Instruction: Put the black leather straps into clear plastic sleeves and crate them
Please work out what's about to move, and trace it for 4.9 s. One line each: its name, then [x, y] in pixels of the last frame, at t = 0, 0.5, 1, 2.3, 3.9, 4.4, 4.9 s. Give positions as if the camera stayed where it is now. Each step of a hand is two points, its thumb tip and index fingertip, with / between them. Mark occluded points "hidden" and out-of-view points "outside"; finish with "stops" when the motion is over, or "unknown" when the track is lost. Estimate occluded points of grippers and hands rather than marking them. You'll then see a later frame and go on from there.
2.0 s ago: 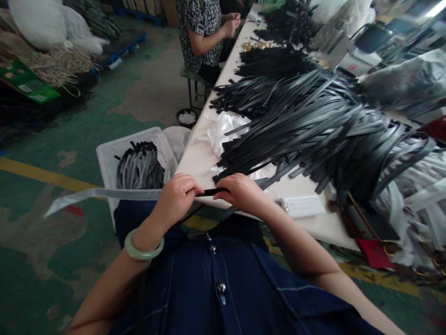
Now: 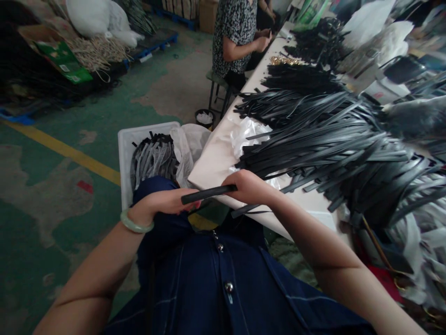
black leather strap: [209, 194] [174, 213] [128, 211] [121, 183] hidden hidden hidden
clear plastic sleeve: [203, 195] [169, 216] [125, 214] [121, 183] hidden hidden hidden
black leather strap: hidden hidden hidden hidden [301, 189] [277, 183] [280, 176]
clear plastic sleeve: hidden hidden hidden hidden [212, 171] [205, 203] [181, 221]
left hand: [198, 207]/[199, 211] [175, 225]/[178, 226] [109, 229]/[110, 234] [126, 186]/[129, 188] [206, 165]/[207, 162] [188, 205]/[186, 210] [148, 220]/[155, 194]
right hand: [225, 192]/[225, 194] [187, 211]/[180, 216] [139, 217]/[118, 215] [185, 158]/[185, 157] [256, 192]/[253, 196] [221, 184]/[221, 183] [226, 198]/[215, 194]

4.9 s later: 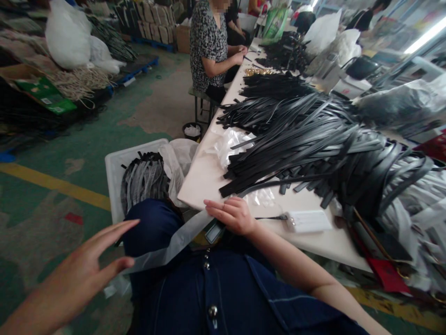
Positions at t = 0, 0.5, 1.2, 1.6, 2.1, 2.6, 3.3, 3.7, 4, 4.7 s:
black leather strap: [261, 188] [272, 195] [273, 204] [272, 205] [276, 208] [275, 213] [273, 207] [268, 203] [252, 202] [222, 202]
clear plastic sleeve: [171, 249] [195, 233] [207, 217] [208, 209] [206, 215] [199, 213] [187, 221] [165, 230] [166, 229] [149, 219]
left hand: [135, 255]/[141, 223] [214, 212]/[210, 212] [210, 208]/[208, 218] [214, 215]/[210, 204] [205, 213]/[209, 207] [197, 203]/[206, 205] [207, 224]/[210, 210] [206, 222]/[213, 209] [210, 219]/[215, 205] [209, 207]/[217, 191]
right hand: [216, 216]/[204, 212] [228, 208]/[221, 197] [214, 212]/[218, 218] [213, 213]/[221, 220] [225, 207]/[234, 216] [218, 216]/[228, 226] [230, 223]/[230, 222] [226, 219]/[227, 217] [223, 217]/[225, 214] [232, 199]/[230, 203]

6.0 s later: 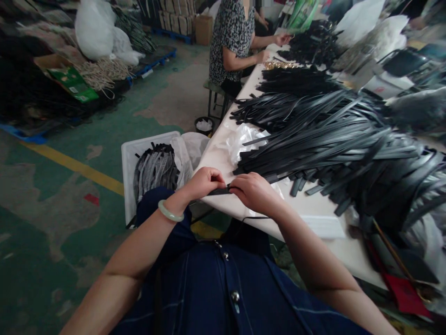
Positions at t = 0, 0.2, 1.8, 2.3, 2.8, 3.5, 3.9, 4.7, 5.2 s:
black leather strap: [223, 190] [230, 187] [218, 193] [200, 221] [205, 195] [176, 216] [183, 209] [199, 209] [225, 184]
clear plastic sleeve: [213, 192] [215, 189] [211, 185] [195, 216] [198, 195] [185, 229] [183, 209] [202, 210] [236, 201]
left hand: [222, 187]/[221, 189] [220, 183]/[220, 185] [182, 179]/[180, 186] [169, 180]/[165, 186] [153, 191]/[148, 199] [139, 219]/[140, 228] [173, 218]/[171, 221] [194, 207]/[196, 202] [166, 183]/[169, 192]
right hand: [235, 189]/[236, 191] [249, 181]/[253, 184] unknown

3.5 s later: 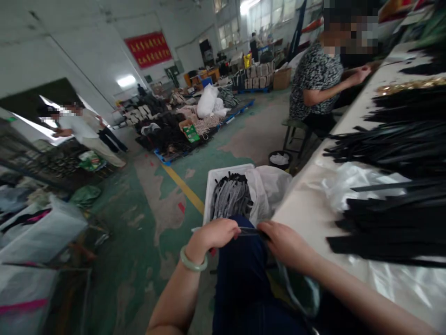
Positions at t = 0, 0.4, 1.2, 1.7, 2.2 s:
black leather strap: [268, 244] [278, 240] [296, 248] [339, 229] [298, 225]
clear plastic sleeve: [279, 263] [278, 240] [301, 250] [359, 258] [361, 231]
left hand: [238, 233]/[236, 241] [269, 245]/[265, 247] [291, 242]/[293, 237] [266, 209]/[266, 217] [235, 201]/[230, 209]
right hand: [268, 235]/[258, 235] [291, 245]/[279, 248] [314, 249]/[300, 247] [338, 230]/[331, 221] [285, 226]/[283, 225]

